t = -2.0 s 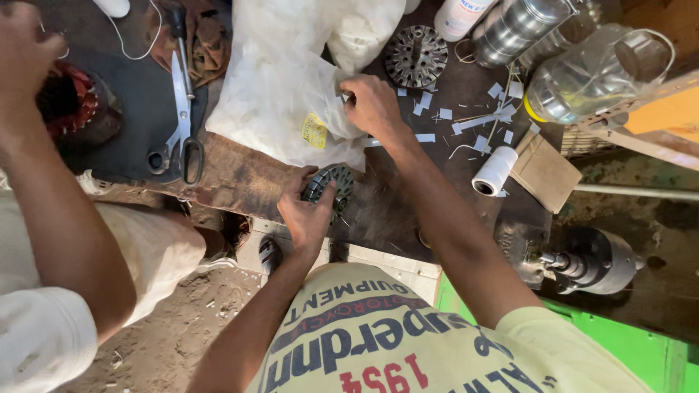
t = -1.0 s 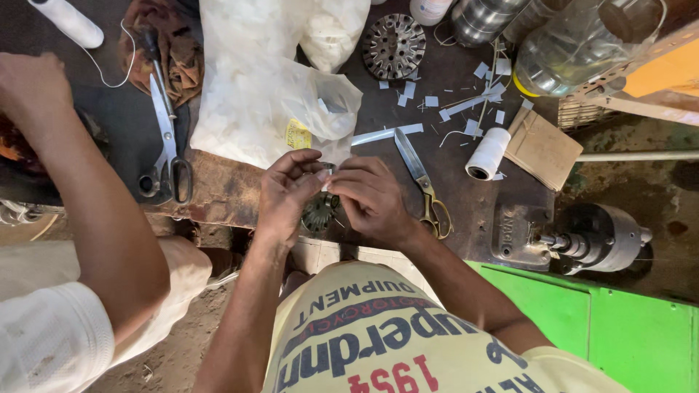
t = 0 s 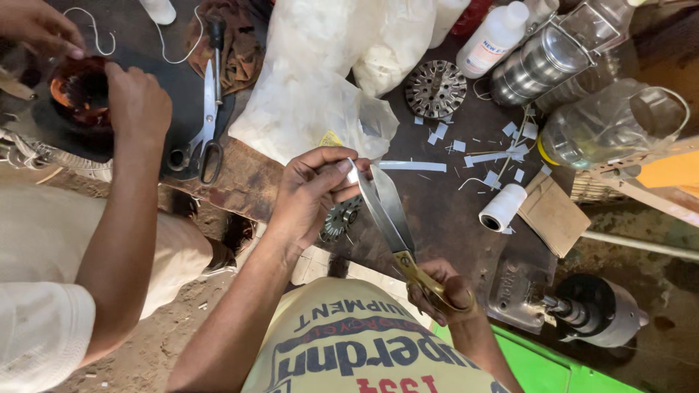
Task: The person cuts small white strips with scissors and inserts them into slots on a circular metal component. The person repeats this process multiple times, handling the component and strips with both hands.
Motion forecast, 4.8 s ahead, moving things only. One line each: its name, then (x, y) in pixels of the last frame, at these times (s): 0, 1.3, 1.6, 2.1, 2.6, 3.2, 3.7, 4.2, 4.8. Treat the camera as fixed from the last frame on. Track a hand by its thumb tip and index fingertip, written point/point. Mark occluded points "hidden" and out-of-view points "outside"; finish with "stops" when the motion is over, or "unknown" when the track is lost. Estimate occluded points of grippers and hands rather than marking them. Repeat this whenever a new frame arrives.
brass-handled scissors: (402, 253) (403, 251) (403, 250) (403, 249) (433, 237) (435, 225) stops
small white insulation strip: (352, 171) (355, 174) (355, 174) (357, 170) (363, 194) (369, 214) (347, 201) (351, 195) (341, 199)
left hand: (344, 165)/(354, 157) (362, 182)/(362, 168) (364, 182)/(362, 170) (366, 181)/(365, 170) (338, 177)/(339, 178) (353, 193)/(356, 177) (322, 195)/(325, 181) (325, 203)/(339, 193) (332, 200)/(331, 174)
right hand: (465, 282)/(419, 297) (469, 277)/(423, 292) (460, 282)/(424, 292) (432, 294)/(426, 293) (425, 264)/(430, 260) (378, 218)/(375, 203) (350, 213)/(353, 200) (356, 198)/(356, 199) (348, 205)/(350, 200)

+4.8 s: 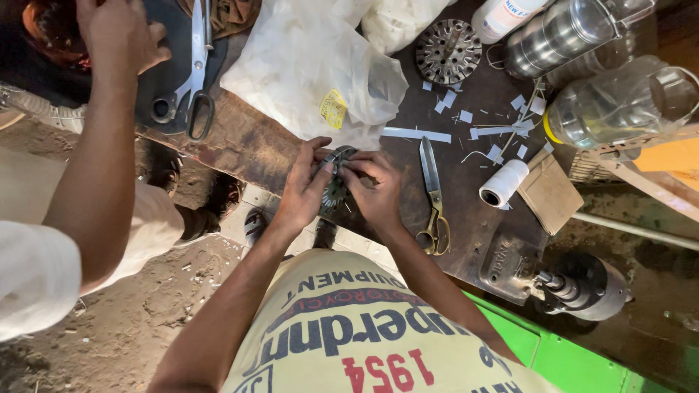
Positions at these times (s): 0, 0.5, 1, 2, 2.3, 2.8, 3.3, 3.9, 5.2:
brass-handled scissors: (435, 198) (435, 198) (435, 198) (435, 198) (435, 198) (435, 198) (432, 197) (443, 216) (390, 213)
small white insulation strip: hidden hidden hidden (358, 82) (351, 126) (354, 135) (350, 123) (345, 126) (354, 130)
left hand: (329, 166)/(328, 139) (328, 169)/(329, 143) (348, 161)/(329, 136) (329, 161)/(309, 134) (340, 144)/(335, 121) (350, 131)/(363, 117) (355, 117)/(345, 118) (343, 118)/(344, 110) (359, 140)/(360, 126)
right hand: (345, 172)/(348, 167) (346, 166)/(356, 150) (356, 91)/(355, 70) (365, 78)/(361, 64) (360, 130)/(361, 124) (425, 232)/(432, 213) (414, 228)/(431, 211) (441, 223)/(434, 237) (436, 244)/(405, 255)

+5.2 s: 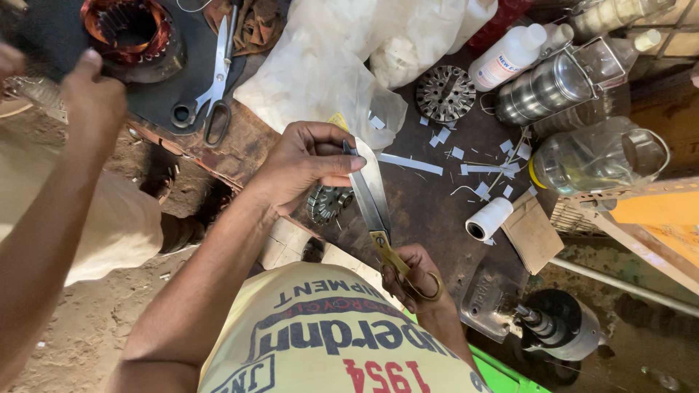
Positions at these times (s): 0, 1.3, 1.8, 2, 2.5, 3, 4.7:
brass-handled scissors: (379, 235) (427, 227) (427, 227) (427, 227) (427, 227) (427, 227) hidden
small white insulation strip: (353, 152) hidden (339, 191) (326, 186) (329, 188) (336, 187) (394, 177)
left hand: (357, 161)/(359, 149) (360, 243)/(367, 234) (314, 179)/(316, 166) (310, 181)/(320, 172) (316, 186)/(319, 160) (323, 189)/(321, 161) (179, 136)/(188, 106)
right hand: (421, 271)/(390, 280) (368, 236)/(360, 213) (340, 204)/(344, 192) (326, 198)/(331, 188) (330, 191)/(333, 192) (339, 196)/(342, 189) (398, 176)/(404, 176)

